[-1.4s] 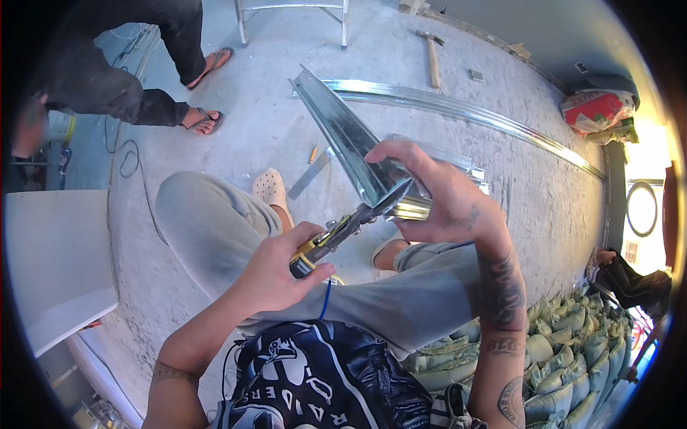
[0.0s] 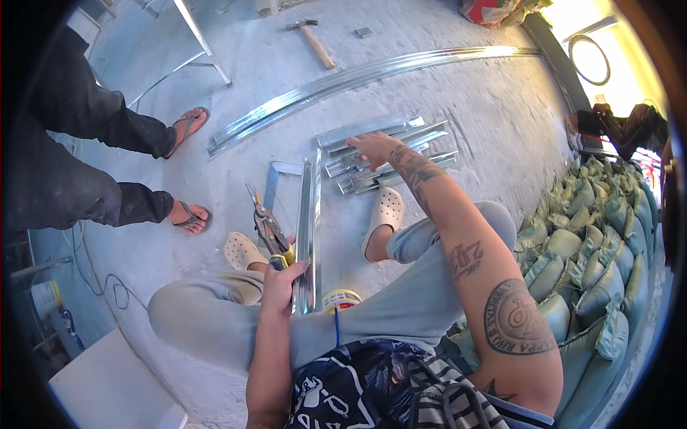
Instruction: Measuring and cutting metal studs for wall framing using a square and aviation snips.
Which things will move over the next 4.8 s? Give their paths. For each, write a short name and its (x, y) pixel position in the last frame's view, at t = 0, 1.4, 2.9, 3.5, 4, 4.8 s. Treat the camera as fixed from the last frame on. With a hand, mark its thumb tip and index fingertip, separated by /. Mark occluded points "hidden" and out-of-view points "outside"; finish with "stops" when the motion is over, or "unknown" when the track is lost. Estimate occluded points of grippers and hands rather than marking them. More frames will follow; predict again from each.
yellow-handled aviation snips: (268, 227) (321, 236) stops
medium-length metal stud: (308, 234) (435, 160) (321, 357) (329, 347) (366, 345) (328, 192)
small orange pencil: (258, 197) hidden (94, 255) hidden (160, 317) (202, 205)
left hand: (302, 264)/(294, 237) (271, 193)/(262, 193) (92, 303)/(85, 281) unknown
right hand: (374, 173)/(351, 144) (461, 218)/(481, 177) (309, 273)/(290, 245) (331, 288)/(310, 254) (343, 293)/(313, 271) (330, 192)/(316, 180)

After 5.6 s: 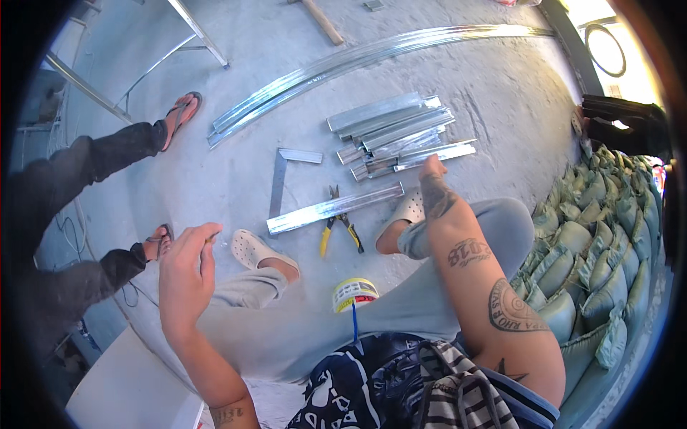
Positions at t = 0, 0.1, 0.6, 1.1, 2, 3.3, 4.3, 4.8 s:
medium-length metal stud: (335, 208) (335, 208) (335, 208) (335, 208) (335, 208) (335, 208) (326, 232) (203, 272)
bunch of cut metal studs: (399, 142) (383, 143) (422, 130) (412, 127) (404, 130) (421, 99) stops
left hand: (205, 243)/(213, 227) (212, 235)/(218, 221) (357, 114)/(352, 110) (375, 127)/(361, 120) (382, 139)/(361, 126) (268, 220)/(263, 214) (227, 244)/(217, 241) (196, 238)/(191, 236)
right hand: (435, 150)/(435, 161) (424, 151)/(422, 159) (416, 161)/(410, 174) (402, 145)/(408, 165) (391, 144)/(399, 158) (368, 137)/(377, 136) (327, 182)/(322, 175) (263, 131)/(253, 102)

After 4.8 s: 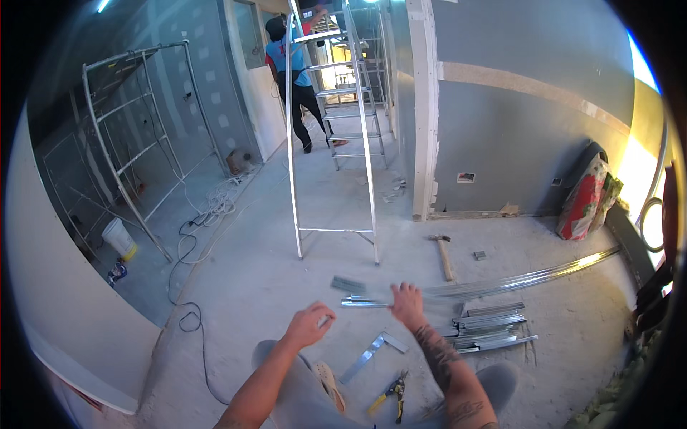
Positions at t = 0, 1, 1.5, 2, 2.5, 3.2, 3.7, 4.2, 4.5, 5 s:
medium-length metal stud: (395, 292) (383, 374) (383, 379) (382, 381) (381, 381) (377, 382) (379, 382) (374, 381) stops
left hand: (333, 323)/(330, 321) (276, 222)/(273, 217) (263, 163)/(262, 164) (255, 151)/(252, 150) (258, 143)/(253, 141) (224, 145)/(217, 142) (186, 156)/(180, 156) (134, 151)/(135, 163) (104, 150)/(112, 155) (94, 136)/(63, 126)
right hand: (388, 309)/(393, 290) (383, 387)/(383, 365) (384, 394)/(384, 372) (382, 394)/(386, 370) (378, 394)/(385, 372) (375, 394)/(380, 372) (376, 393)/(382, 371) (377, 393)/(384, 370) (378, 393)/(385, 369) (383, 389)/(385, 366)

